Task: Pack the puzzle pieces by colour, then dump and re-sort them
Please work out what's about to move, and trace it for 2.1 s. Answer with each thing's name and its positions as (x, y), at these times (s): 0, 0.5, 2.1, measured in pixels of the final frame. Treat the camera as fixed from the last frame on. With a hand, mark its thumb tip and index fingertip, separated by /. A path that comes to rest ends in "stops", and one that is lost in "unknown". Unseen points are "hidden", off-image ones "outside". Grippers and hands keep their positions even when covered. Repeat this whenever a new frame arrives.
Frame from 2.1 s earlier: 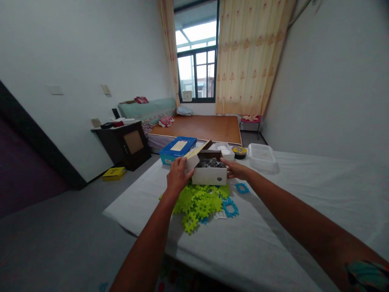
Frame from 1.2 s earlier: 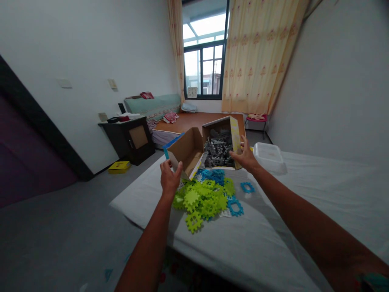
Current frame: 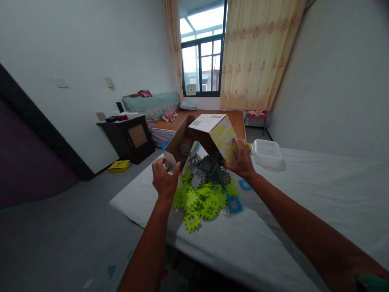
yellow and white cardboard box base: (214, 137) (213, 133) (246, 135)
yellow patterned box lid: (180, 145) (179, 144) (198, 159)
left hand: (179, 163)/(166, 157) (177, 165)/(164, 157) (190, 180)/(193, 167)
right hand: (224, 161)/(235, 139) (227, 162)/(239, 138) (253, 156)/(268, 135)

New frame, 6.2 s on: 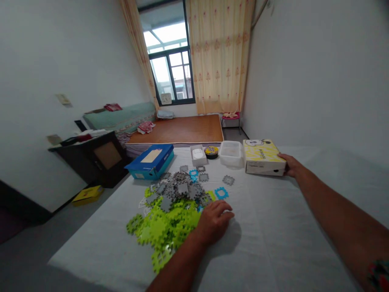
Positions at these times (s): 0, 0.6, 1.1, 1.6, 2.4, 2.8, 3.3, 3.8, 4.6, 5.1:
turquoise shoebox base: (152, 170) (152, 170) (152, 170) (152, 170) (151, 168) (150, 166) (152, 163) (158, 168) (162, 164) (159, 156)
dark blue shoebox lid: (151, 157) (151, 157) (152, 157) (175, 162) (227, 171) (222, 186) (221, 185) (222, 182) (229, 184) (226, 186)
bunch of red puzzle pieces: hidden hidden hidden (131, 172) (145, 168) (145, 168) (149, 168) (160, 180) (165, 178) (164, 183)
left hand: (228, 216)/(233, 217) (185, 193)/(190, 187) (135, 167)/(128, 164) unknown
right hand: (277, 156)/(275, 159) (217, 185)/(216, 177) (219, 182)/(218, 178) (205, 163)/(205, 158) (231, 176)/(227, 173) (230, 188)/(227, 185) (231, 187)/(227, 182) (233, 186)/(230, 180) (239, 186)/(235, 180) (237, 187)/(233, 181)

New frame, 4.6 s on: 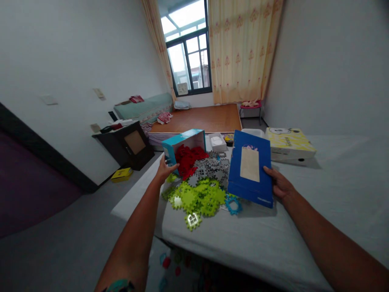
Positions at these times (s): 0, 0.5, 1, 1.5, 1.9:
turquoise shoebox base: (185, 148) (185, 140) (194, 137) (174, 130) (214, 153)
dark blue shoebox lid: (250, 167) (247, 168) (247, 169) (249, 166) (262, 152)
bunch of red puzzle pieces: (190, 159) (191, 161) (197, 166) stops
left hand: (179, 165)/(166, 153) (178, 165)/(161, 147) (184, 163)/(165, 144) (169, 164)/(145, 146) (199, 171)/(192, 165)
right hand: (262, 169)/(257, 164) (259, 170)/(254, 165) (259, 170)/(254, 164) (262, 169)/(257, 163) (268, 158)/(256, 158)

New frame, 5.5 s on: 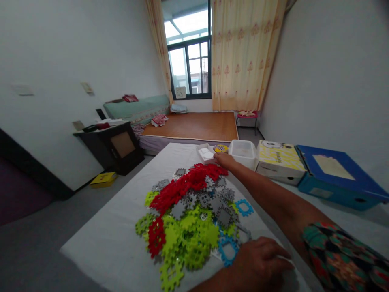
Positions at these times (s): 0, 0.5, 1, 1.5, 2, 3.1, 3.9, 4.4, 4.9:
turquoise shoebox base: (334, 190) (334, 190) (327, 185) (313, 173) hidden (322, 175) stops
dark blue shoebox lid: (334, 169) (334, 169) (328, 165) (312, 155) hidden (318, 156) stops
bunch of grey puzzle pieces: (210, 204) (210, 204) (210, 204) (210, 204) (210, 204) (210, 204) (198, 201) (216, 220) (216, 220)
bunch of red puzzle pieces: (185, 185) (185, 185) (185, 185) (185, 185) (185, 185) (201, 191) (195, 178) (194, 179) (197, 184)
left hand: (287, 282)/(292, 271) (280, 274)/(288, 274) (278, 267)/(293, 274) (284, 269)/(293, 273) (274, 267)/(288, 276) (204, 205)/(208, 188) (181, 196)/(181, 183) (184, 183)/(183, 177) (171, 272)/(175, 213)

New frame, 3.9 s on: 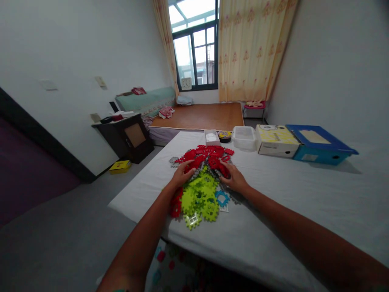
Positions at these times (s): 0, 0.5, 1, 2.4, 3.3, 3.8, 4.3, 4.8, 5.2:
bunch of grey puzzle pieces: (210, 172) (233, 167) stops
bunch of red puzzle pieces: (205, 157) (205, 157) (207, 161) (205, 157) (214, 162) (214, 162) (249, 166) (278, 171) (256, 150)
bunch of green puzzle pieces: (200, 197) (200, 197) (205, 198) (206, 177) (214, 187) (214, 187) (234, 190) (255, 202) (253, 210)
left hand: (195, 170)/(194, 161) (197, 160)/(196, 156) (191, 220)/(191, 181) (191, 154)/(188, 151) (195, 165)/(199, 160) (193, 169)/(193, 165) (223, 166)/(222, 162) (248, 175)/(248, 170) (190, 139)/(191, 143)
right hand: (221, 178)/(220, 161) (216, 167)/(214, 148) (224, 208)/(221, 179) (212, 149)/(214, 145) (240, 162)/(232, 157) (271, 182)/(266, 180) (290, 178)/(282, 179) (303, 176)/(295, 177) (308, 175)/(300, 177)

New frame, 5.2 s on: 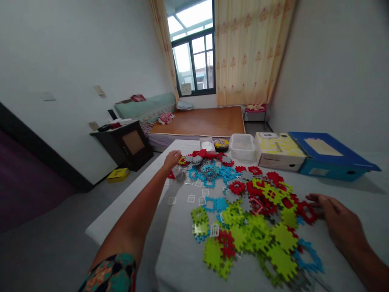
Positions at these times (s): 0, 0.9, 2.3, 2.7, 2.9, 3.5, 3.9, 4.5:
bunch of grey puzzle pieces: hidden (225, 193) (225, 193) (225, 193) (225, 193) (249, 219) (246, 217) (233, 198)
bunch of red puzzle pieces: (258, 191) (258, 191) (258, 191) (258, 191) (248, 191) (277, 219) (273, 227) (263, 193)
bunch of green puzzle pieces: (252, 234) (252, 234) (252, 234) (252, 234) (252, 234) (256, 240) (252, 229) (229, 208)
left hand: (183, 151)/(185, 154) (205, 168)/(206, 168) unknown
right hand: (320, 198)/(310, 199) (312, 197)/(305, 199) (308, 199)/(301, 200) (307, 199)/(300, 199) (307, 198)/(300, 199) (316, 276)/(296, 240) (300, 287)/(285, 245) (311, 183)/(305, 178)

